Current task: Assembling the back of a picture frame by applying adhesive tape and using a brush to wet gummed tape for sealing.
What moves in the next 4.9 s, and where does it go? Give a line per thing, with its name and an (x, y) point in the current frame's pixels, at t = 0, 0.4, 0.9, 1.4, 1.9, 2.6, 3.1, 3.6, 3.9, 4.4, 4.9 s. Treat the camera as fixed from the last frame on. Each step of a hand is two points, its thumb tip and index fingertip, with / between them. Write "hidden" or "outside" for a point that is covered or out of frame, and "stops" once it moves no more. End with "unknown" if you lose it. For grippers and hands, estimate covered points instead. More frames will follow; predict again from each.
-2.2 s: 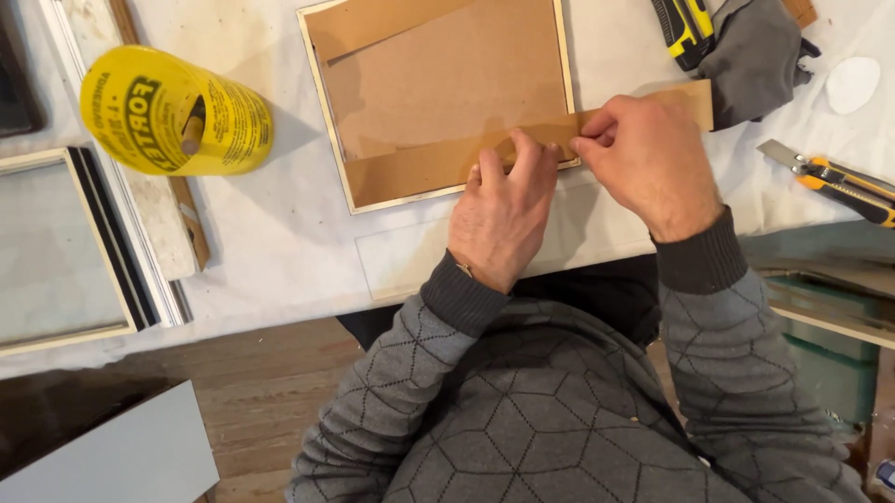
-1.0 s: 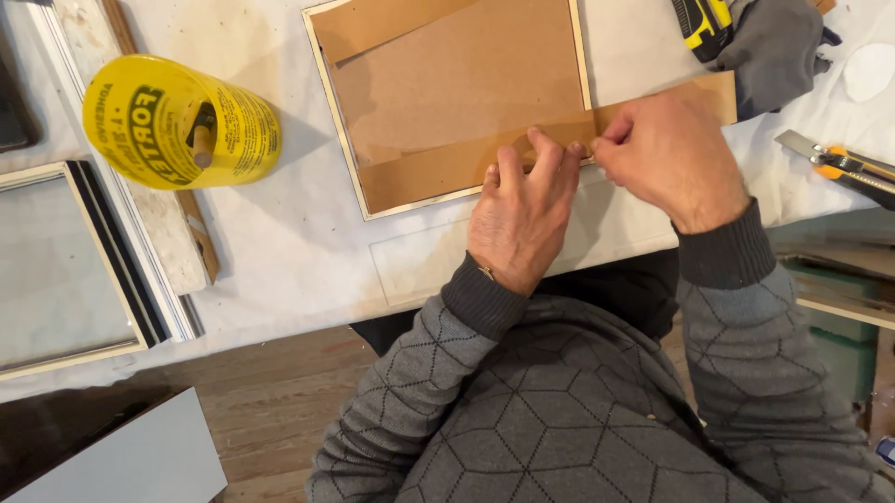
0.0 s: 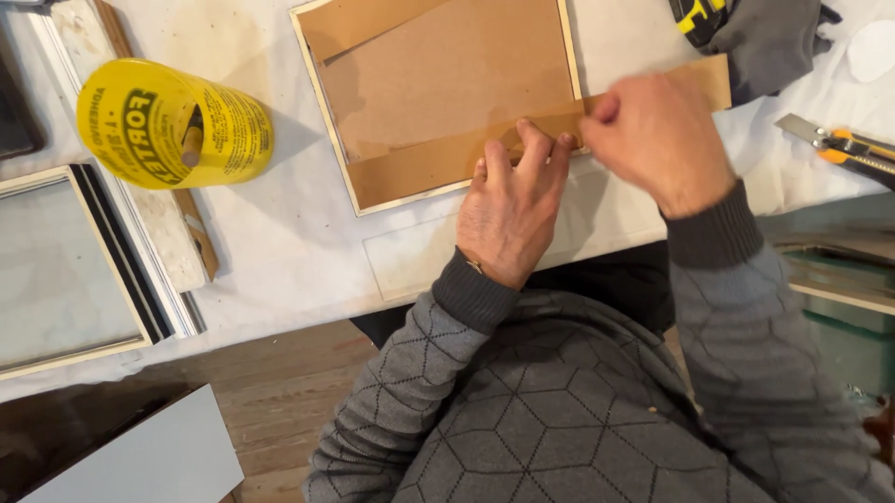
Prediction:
roll of brown gummed tape: (703, 84) (696, 90) (703, 90) (701, 87) (710, 84) (719, 97) (720, 91) (718, 89) (713, 74) (730, 69) (742, 73)
left hand: (538, 187)/(561, 128) (541, 187)/(565, 129) (592, 208)/(611, 161) (546, 168)/(537, 94) (595, 195)/(581, 183) (684, 207)/(692, 165) (692, 177)/(696, 152) (705, 150)/(704, 137) (690, 103)/(691, 101) (706, 102)/(701, 103) (737, 121)/(731, 112)
right hand: (587, 123)/(604, 128) (601, 165)/(615, 163) (620, 169)/(636, 156) (628, 179)/(615, 147) (637, 177)/(633, 145) (713, 206)/(736, 164) (718, 179)/(738, 143) (722, 149)/(739, 141) (718, 133)/(730, 120) (751, 103)/(765, 83) (766, 117)/(784, 113)

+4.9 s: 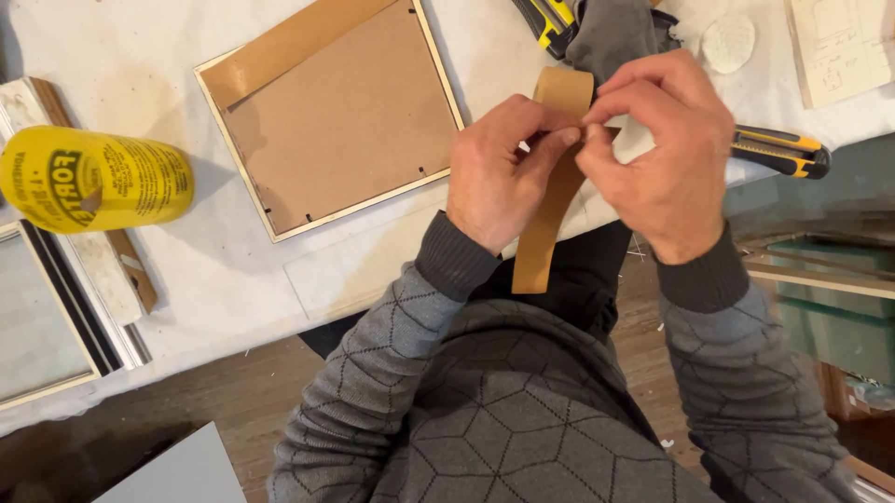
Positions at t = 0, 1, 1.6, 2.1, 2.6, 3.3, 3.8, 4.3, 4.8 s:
orange and black utility knife: (769, 149) (769, 149) (749, 145) (665, 230) (657, 214) (666, 213) (664, 216) (670, 231) (719, 206)
left hand: (571, 133)/(567, 126) (512, 138)/(533, 93) (511, 114)/(512, 113) (525, 130)/(519, 101) (570, 179)/(570, 146) (565, 182)/(549, 180) (570, 193)/(564, 181) (565, 202)/(558, 191) (553, 206)/(551, 201)
right hand: (596, 126)/(604, 122) (605, 145)/(609, 142) (729, 164)/(755, 132) (646, 249)/(638, 236) (623, 232)/(636, 237) (652, 232)/(651, 237) (646, 235)/(648, 247) (640, 230)/(648, 255) (706, 184)/(670, 190)

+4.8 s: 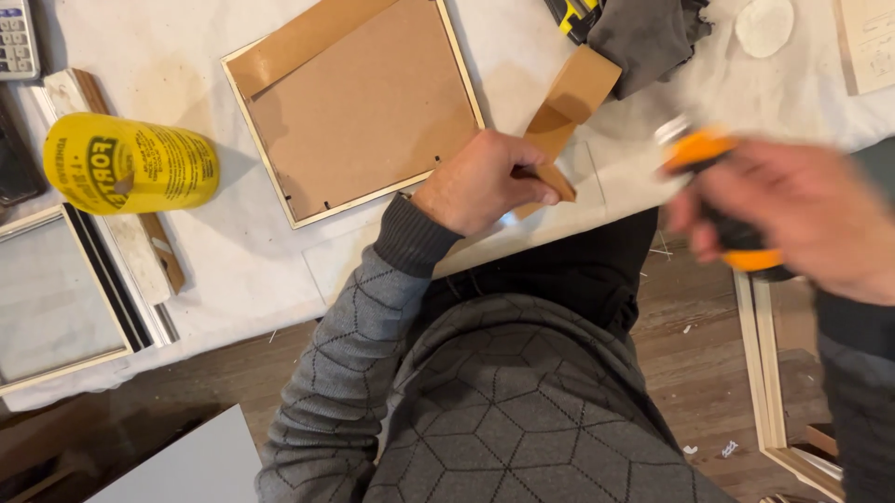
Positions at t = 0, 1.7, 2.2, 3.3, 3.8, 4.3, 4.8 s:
cut strip of brown gummed tape: (538, 193) (436, 187) (445, 214) (463, 235) stops
orange and black utility knife: (724, 198) hidden (714, 112) hidden hidden hidden hidden
left hand: (557, 197)/(556, 192) (328, 189)/(309, 173) (303, 230)/(289, 213) (347, 275)/(329, 257) (340, 281)/(303, 254) (335, 317)/(293, 264) (334, 315)/(298, 265)
right hand: (716, 177)/(679, 183) outside (487, 213)/(478, 186) (522, 210)/(531, 179) (536, 210)/(555, 160) (578, 235)/(576, 151) (560, 245)/(557, 172)

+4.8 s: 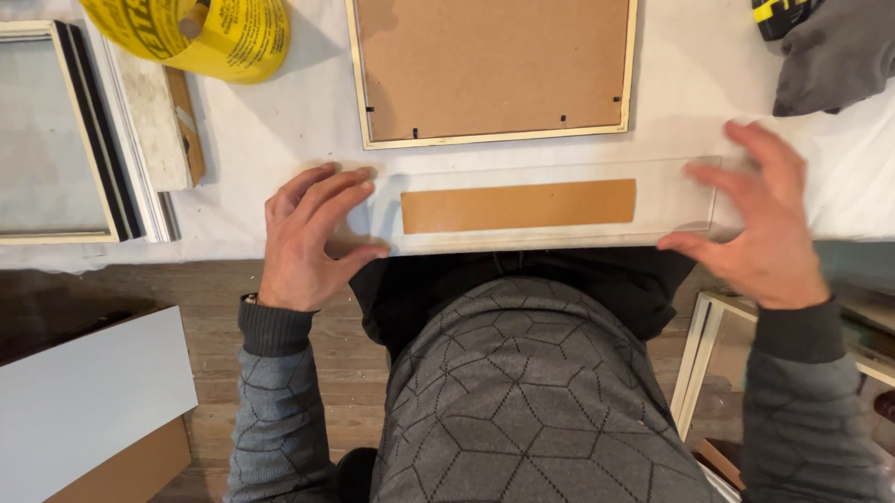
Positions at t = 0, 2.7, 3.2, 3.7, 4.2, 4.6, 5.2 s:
foam brush with wooden handle: (193, 20) hidden (519, 208) (665, 218) (545, 203) (641, 197) (600, 211)
left hand: (383, 253)/(368, 185) (272, 56)/(140, 39) (247, 63)/(115, 48) (165, 96)/(54, 70) (202, 163)/(247, 195) (221, 181)/(256, 205) (228, 175)/(258, 205)
right hand: (656, 250)/(688, 174) (423, 38)/(393, 34) (505, 216)/(523, 198) (649, 214)/(666, 215) (554, 216)/(557, 201) (639, 211)/(642, 200) (606, 219)/(604, 203)

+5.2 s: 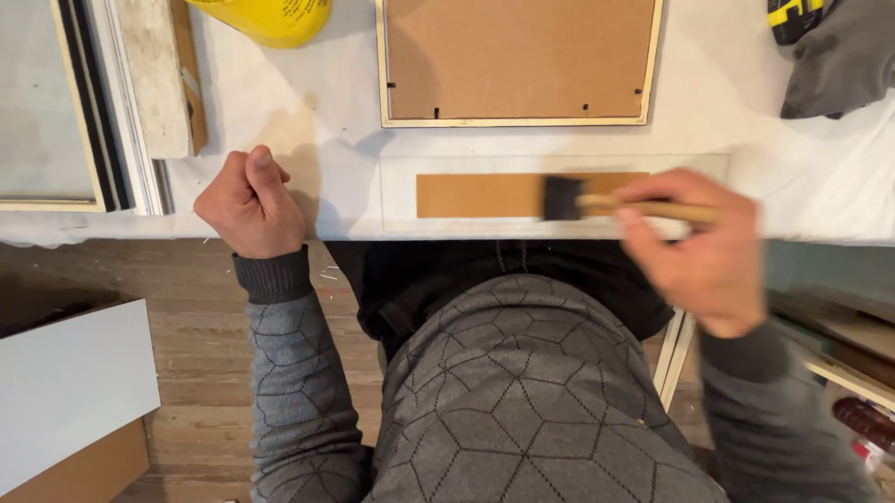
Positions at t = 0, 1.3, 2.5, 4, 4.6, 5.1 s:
foam brush with wooden handle: (622, 204) (367, 171) (351, 207) (596, 162) (425, 181) (251, 96)
left hand: (255, 143)/(277, 180) (228, 142)/(261, 175) (234, 139)/(266, 172) (240, 136)/(273, 170) (232, 139)/(266, 174) (234, 140)/(266, 173)
right hand: (631, 210)/(630, 195) (374, 219)/(399, 176) (361, 240)/(375, 210) (575, 182)/(598, 170) (427, 209)/(449, 185) (237, 42)/(179, 4)

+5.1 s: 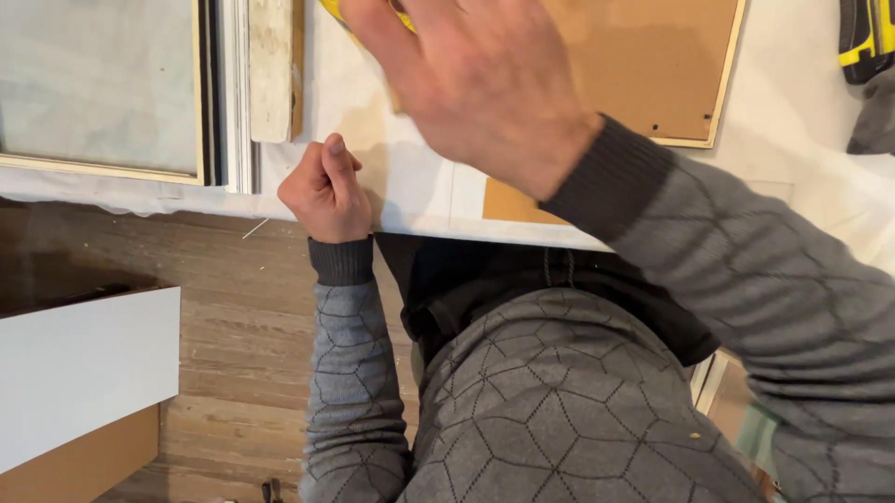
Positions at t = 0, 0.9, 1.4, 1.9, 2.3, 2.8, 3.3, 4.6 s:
cut strip of brown gummed tape: (520, 205) (520, 205) (520, 205) (520, 205) (520, 205) (684, 206) (672, 208) (637, 123)
foam brush with wooden handle: (397, 98) (336, 27) stops
left hand: (332, 135)/(350, 168) (344, 131)/(359, 162) (347, 131)/(359, 169) (352, 136)/(360, 175) (353, 136)/(361, 174) (353, 137)/(362, 173) (352, 141)/(361, 174) (472, 142)/(461, 144)
right hand: (390, 50)/(353, 14) (816, 203)/(772, 195) (813, 232)/(759, 231) (789, 253)/(763, 241) (782, 255)/(755, 244) (768, 256)/(745, 243) (726, 251)/(724, 230) (774, 118)/(784, 109)

